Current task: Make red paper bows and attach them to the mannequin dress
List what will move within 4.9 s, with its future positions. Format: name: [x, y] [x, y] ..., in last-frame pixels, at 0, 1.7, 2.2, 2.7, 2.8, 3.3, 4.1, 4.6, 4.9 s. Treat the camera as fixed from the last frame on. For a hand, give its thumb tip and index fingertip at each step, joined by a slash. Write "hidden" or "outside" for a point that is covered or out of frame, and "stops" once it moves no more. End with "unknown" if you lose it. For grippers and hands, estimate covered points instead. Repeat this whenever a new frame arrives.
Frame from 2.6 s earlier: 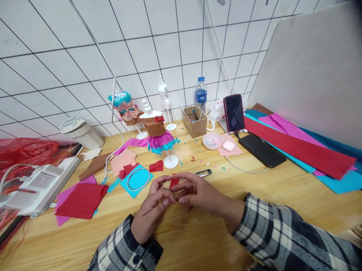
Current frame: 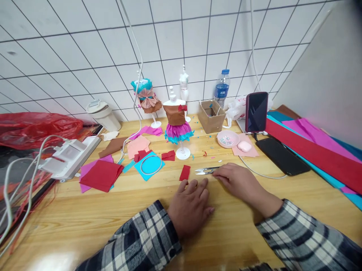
left hand: [213, 209]/[206, 196] [180, 193]/[183, 191] [178, 189]/[185, 184] [183, 182]/[190, 180] [185, 179]/[191, 179] [180, 184]/[186, 174] [184, 186]/[188, 182] [184, 185]/[186, 181] [187, 186]/[186, 180]

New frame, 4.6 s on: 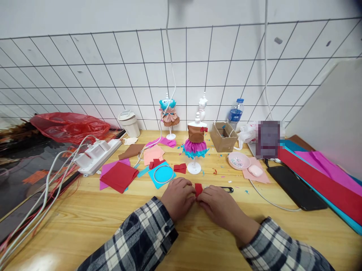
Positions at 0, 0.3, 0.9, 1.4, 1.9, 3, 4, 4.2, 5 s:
left hand: [195, 198]/[196, 195] [197, 200]/[196, 194] [196, 200]/[198, 195] [200, 202]/[201, 202] [198, 201]/[199, 202] stops

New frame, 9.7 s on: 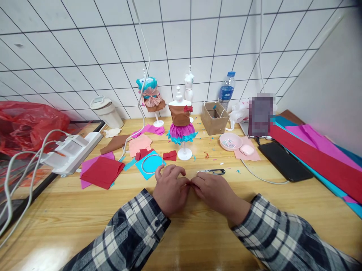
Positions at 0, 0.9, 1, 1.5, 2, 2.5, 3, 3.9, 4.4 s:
small red paper piece for a bow: [191, 183] [188, 183] [188, 182] [187, 176] [191, 179] [192, 180] [191, 179] [194, 191] [196, 199]
left hand: [186, 186]/[191, 186] [183, 184]/[185, 185] [183, 184]/[185, 185] [185, 178]/[185, 182] [188, 181]/[188, 185] [190, 183]/[190, 185] [188, 180]/[190, 181] [185, 186]/[193, 189] [194, 194]/[196, 198]
right hand: [195, 184]/[195, 186] [214, 177]/[210, 178] [212, 179]/[210, 180] [197, 183]/[198, 186] [191, 183]/[191, 186] [191, 183]/[192, 186] [192, 182]/[195, 186] [194, 187]/[194, 190] [198, 189]/[199, 191]

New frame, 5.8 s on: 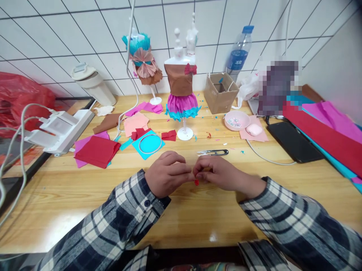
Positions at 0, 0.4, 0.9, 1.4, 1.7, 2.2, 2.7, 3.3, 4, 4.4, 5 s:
small red paper piece for a bow: [196, 181] [196, 181] [196, 178] [197, 178] [194, 172] [192, 160] [196, 165] [196, 167] [194, 169] [195, 167] [187, 164]
left hand: [190, 176]/[194, 179] [191, 176]/[194, 179] [191, 173]/[195, 176] [193, 174]/[194, 176] [193, 173]/[193, 174] [192, 163]/[190, 167] [193, 167]/[192, 170] [192, 167]/[192, 172] [192, 169]/[190, 174] [194, 168]/[194, 168] [187, 163]/[186, 168]
right hand: [198, 174]/[195, 178] [200, 169]/[196, 173] [197, 172]/[195, 172] [199, 173]/[197, 175] [198, 173]/[197, 175] [201, 168]/[197, 166] [195, 170]/[190, 165] [194, 172]/[196, 170] [196, 171]/[192, 165] [198, 168]/[197, 168] [208, 154]/[208, 150]

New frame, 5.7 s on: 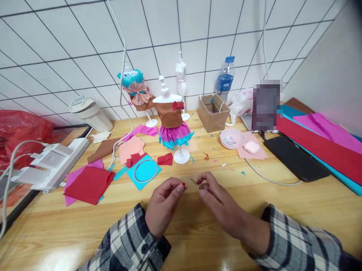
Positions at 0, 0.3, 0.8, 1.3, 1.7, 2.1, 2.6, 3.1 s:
small red paper piece for a bow: [184, 186] [188, 189] [191, 191] [191, 191] [192, 193] [196, 194] [195, 192] [188, 194]
black-handled thread snips: [199, 185] [194, 191] [195, 193] [194, 191] [202, 185] [208, 190] [212, 199] [211, 220]
left hand: [183, 186]/[183, 190] [188, 189]/[187, 194] [190, 191]/[189, 196] [191, 191]/[190, 196] [192, 192]/[190, 199] [196, 197]/[196, 202] [195, 198]/[204, 198] [190, 198]/[192, 197]
right hand: [201, 190]/[200, 191] [195, 193]/[196, 202] [195, 195]/[196, 204] [194, 195]/[196, 203] [196, 193]/[194, 189] [195, 199]/[195, 197] [204, 193]/[203, 195] [201, 206]/[196, 206]

